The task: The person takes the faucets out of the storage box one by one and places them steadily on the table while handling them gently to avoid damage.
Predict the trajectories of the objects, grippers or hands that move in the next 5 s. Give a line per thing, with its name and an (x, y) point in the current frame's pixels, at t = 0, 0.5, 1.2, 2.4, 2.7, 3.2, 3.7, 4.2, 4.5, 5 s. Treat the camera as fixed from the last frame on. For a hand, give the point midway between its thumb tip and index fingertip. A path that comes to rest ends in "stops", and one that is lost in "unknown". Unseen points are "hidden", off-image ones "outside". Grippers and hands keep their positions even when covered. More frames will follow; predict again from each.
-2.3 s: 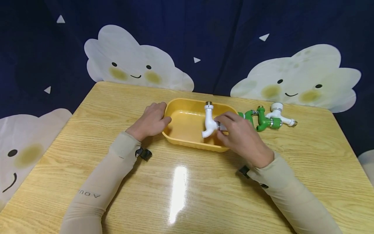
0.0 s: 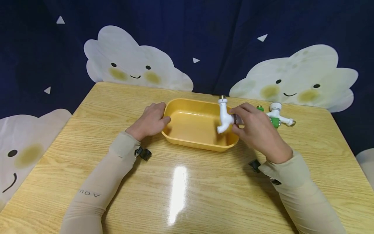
white plastic faucet with gray knob: (226, 118) (227, 116) (230, 116) (234, 116) (235, 116) (237, 116) (239, 117) (242, 118) (244, 118) (245, 120)
right hand: (234, 119) (235, 117) (238, 117) (241, 117) (243, 117) (245, 118) (245, 119) (247, 120) (249, 120) (250, 122)

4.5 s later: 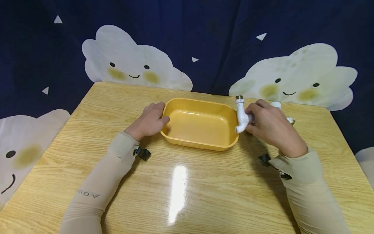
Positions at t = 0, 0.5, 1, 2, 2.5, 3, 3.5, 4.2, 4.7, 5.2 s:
white plastic faucet with gray knob: (243, 118) (244, 119) (246, 122) (247, 126) (245, 130) (244, 133) (243, 136) stops
right hand: (248, 120) (249, 121) (251, 124) (253, 129) (252, 133) (252, 135) (248, 137) (247, 141) stops

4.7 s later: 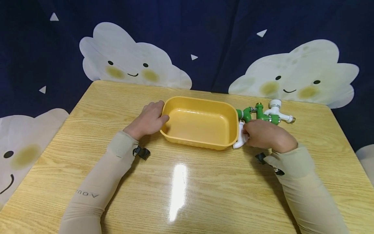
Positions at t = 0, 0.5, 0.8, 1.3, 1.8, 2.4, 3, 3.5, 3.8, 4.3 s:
right hand: (248, 140) (249, 140) (249, 139) (252, 138) (254, 136) (252, 133) stops

